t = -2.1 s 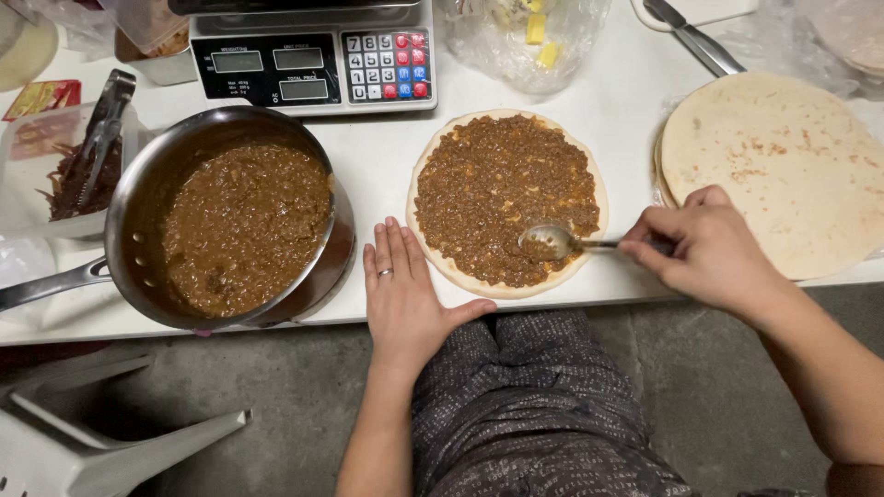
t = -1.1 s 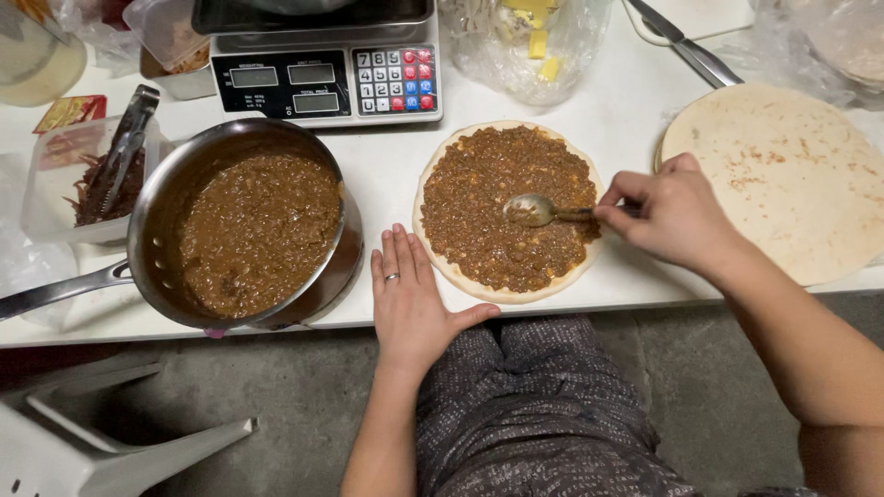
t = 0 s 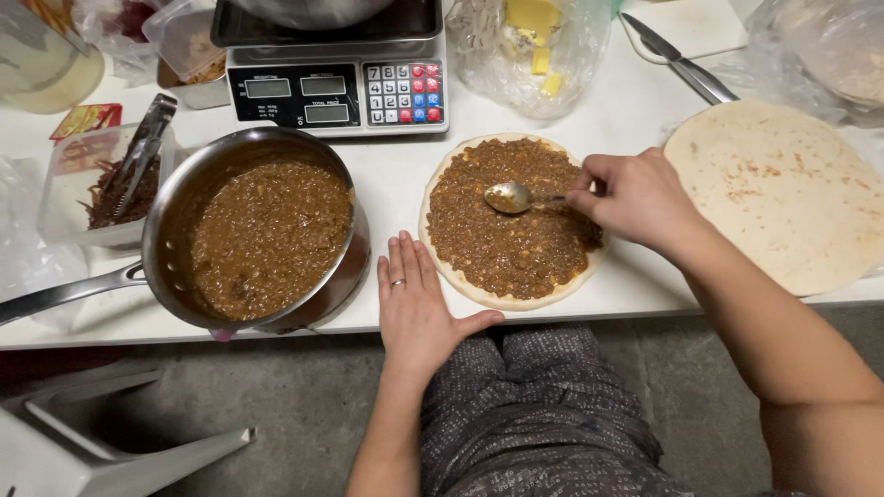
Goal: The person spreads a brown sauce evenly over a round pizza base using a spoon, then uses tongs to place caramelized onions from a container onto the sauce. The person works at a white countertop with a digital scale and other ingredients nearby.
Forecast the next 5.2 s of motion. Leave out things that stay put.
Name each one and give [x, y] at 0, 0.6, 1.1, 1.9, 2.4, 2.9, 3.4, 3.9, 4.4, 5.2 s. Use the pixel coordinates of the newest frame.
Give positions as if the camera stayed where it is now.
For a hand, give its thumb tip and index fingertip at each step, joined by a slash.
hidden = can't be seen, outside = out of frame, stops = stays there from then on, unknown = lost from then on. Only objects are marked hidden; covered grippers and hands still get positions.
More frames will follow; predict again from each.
metal spoon: [529, 200] [537, 205] [516, 206] [540, 204] [527, 206] [539, 197] [568, 188] [553, 194] [539, 202] [545, 188]
right hand: [568, 195]/[578, 196] [572, 201]/[584, 204] [546, 200]/[559, 200] [576, 209]/[591, 210] [559, 206]/[572, 205] [577, 196]/[585, 208] [606, 188]/[615, 196] [581, 194]/[596, 206] [571, 199]/[578, 202] [569, 184]/[582, 185]

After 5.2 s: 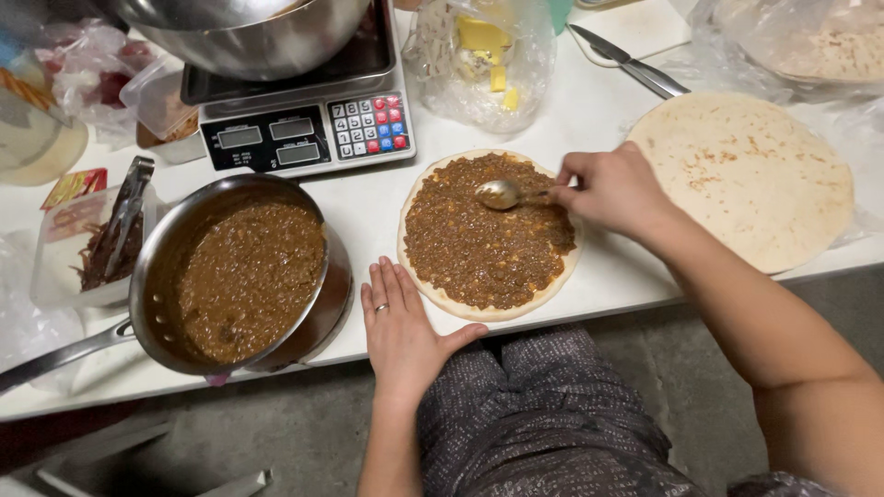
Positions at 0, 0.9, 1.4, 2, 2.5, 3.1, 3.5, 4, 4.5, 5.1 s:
metal spoon: [518, 196] [543, 197] [533, 200] [559, 215] [542, 216] [546, 226] [543, 229] [540, 231] [544, 235] [523, 228]
right hand: [540, 189]/[554, 189] [578, 195]/[587, 206] [564, 193]/[575, 201] [601, 213]/[613, 216] [596, 214]/[601, 214] [602, 216]/[604, 218] [591, 223]/[601, 220] [588, 224]/[597, 229] [590, 230]/[598, 231] [564, 229]/[575, 233]

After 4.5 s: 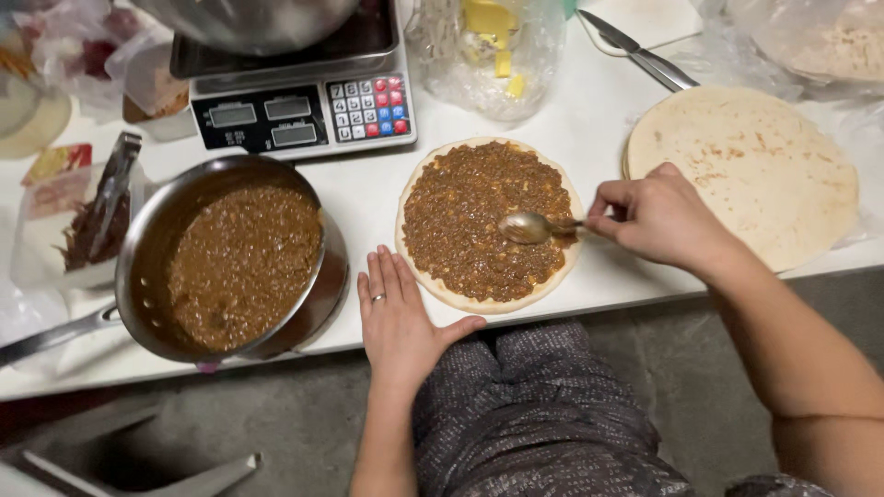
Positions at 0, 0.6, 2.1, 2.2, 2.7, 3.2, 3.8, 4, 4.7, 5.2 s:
metal spoon: [544, 228] [522, 220] [555, 212] [545, 210] [557, 208] [554, 217] [552, 198] [546, 195] [561, 197] [575, 218]
right hand: [590, 224]/[599, 225] [564, 223]/[576, 226] [609, 229]/[605, 228] [593, 224]/[593, 226] [595, 213]/[601, 214] [593, 221]/[597, 222] [592, 203]/[597, 204] [577, 199]/[584, 201] [598, 203]/[601, 204] [617, 221]/[627, 231]

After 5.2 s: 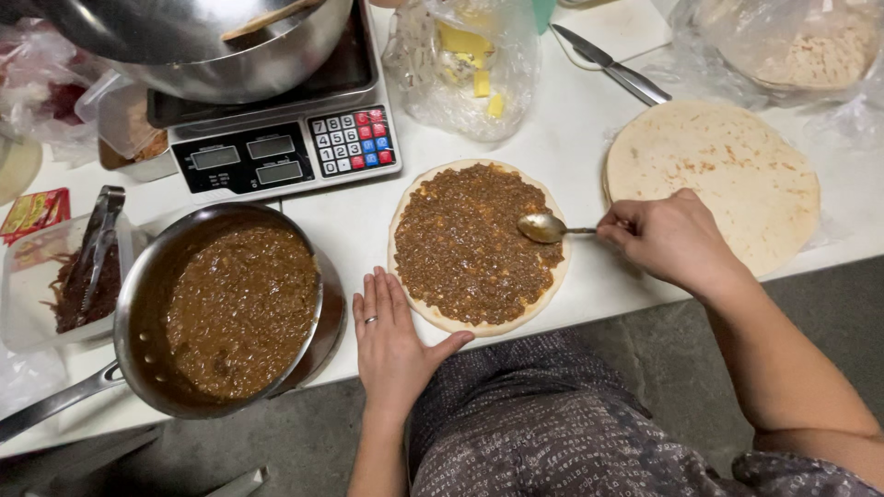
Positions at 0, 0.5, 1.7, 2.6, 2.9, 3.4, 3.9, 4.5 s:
metal spoon: [561, 229] [548, 249] [569, 244] [564, 244] [556, 234] [537, 246] [542, 250] [546, 254]
right hand: [600, 231]/[610, 239] [589, 255]/[591, 254] [611, 253]/[616, 249] [612, 247]/[617, 246] [599, 239]/[605, 238] [583, 248]/[586, 245] [586, 246]/[591, 248] [587, 253]/[590, 252]

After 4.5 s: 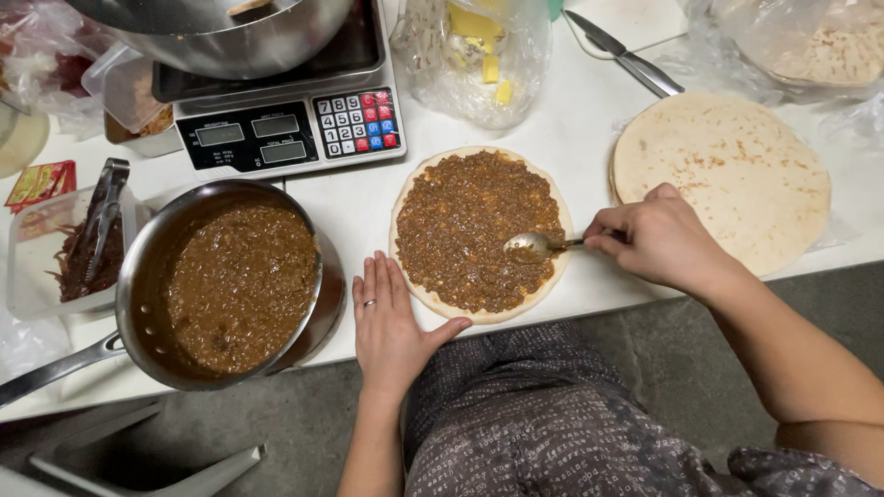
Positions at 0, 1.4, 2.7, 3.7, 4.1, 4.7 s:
metal spoon: [547, 246] [524, 222] [277, 226] [301, 230] [301, 219] [301, 219]
left hand: [471, 323]/[385, 261] [453, 309]/[388, 260] [375, 380]/[379, 367] [391, 370]/[396, 367] [385, 373]/[390, 388] [593, 354]/[549, 246]
right hand: [589, 246]/[592, 246] [560, 222]/[565, 221] [284, 192]/[285, 174] [321, 206]/[318, 197] [350, 196]/[361, 187] [579, 312]/[574, 199]

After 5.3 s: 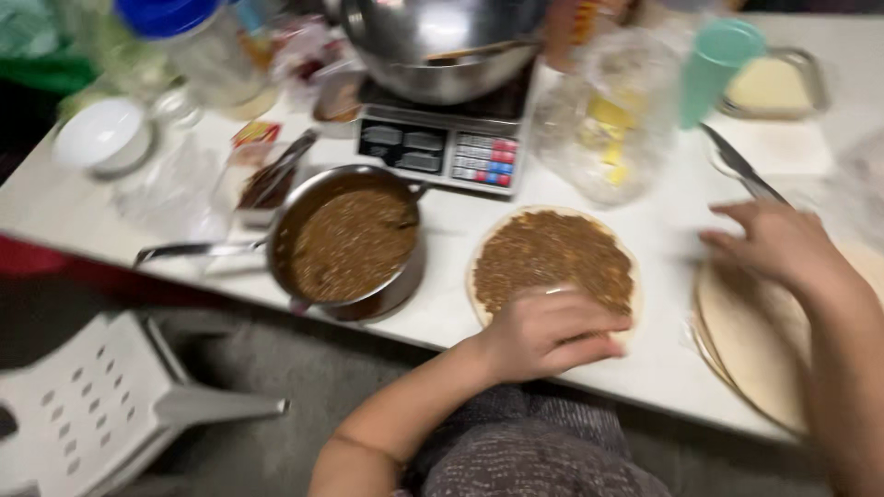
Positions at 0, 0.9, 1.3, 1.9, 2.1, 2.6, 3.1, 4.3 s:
clear plastic container of caramelized onions: [265, 185] [265, 185] [257, 183] [176, 245] [162, 280] [203, 375] [424, 417] [453, 365]
metal tongs: [286, 162] [286, 162] [286, 162] [207, 219] [187, 254] [251, 329] [465, 424] [473, 368]
left hand: [618, 352]/[619, 328] [204, 218]/[216, 216] [238, 160]/[250, 199] [131, 231]/[142, 240] [107, 273]/[114, 294] [143, 377]/[146, 381] [367, 387]/[369, 402] [440, 419]/[410, 365]
right hand: [695, 234]/[710, 204] [721, 308]/[731, 277] [724, 311]/[734, 294] [696, 325]/[705, 296] [691, 339]/[693, 297] [582, 395]/[561, 350] [485, 414]/[449, 384] [489, 407]/[486, 343]

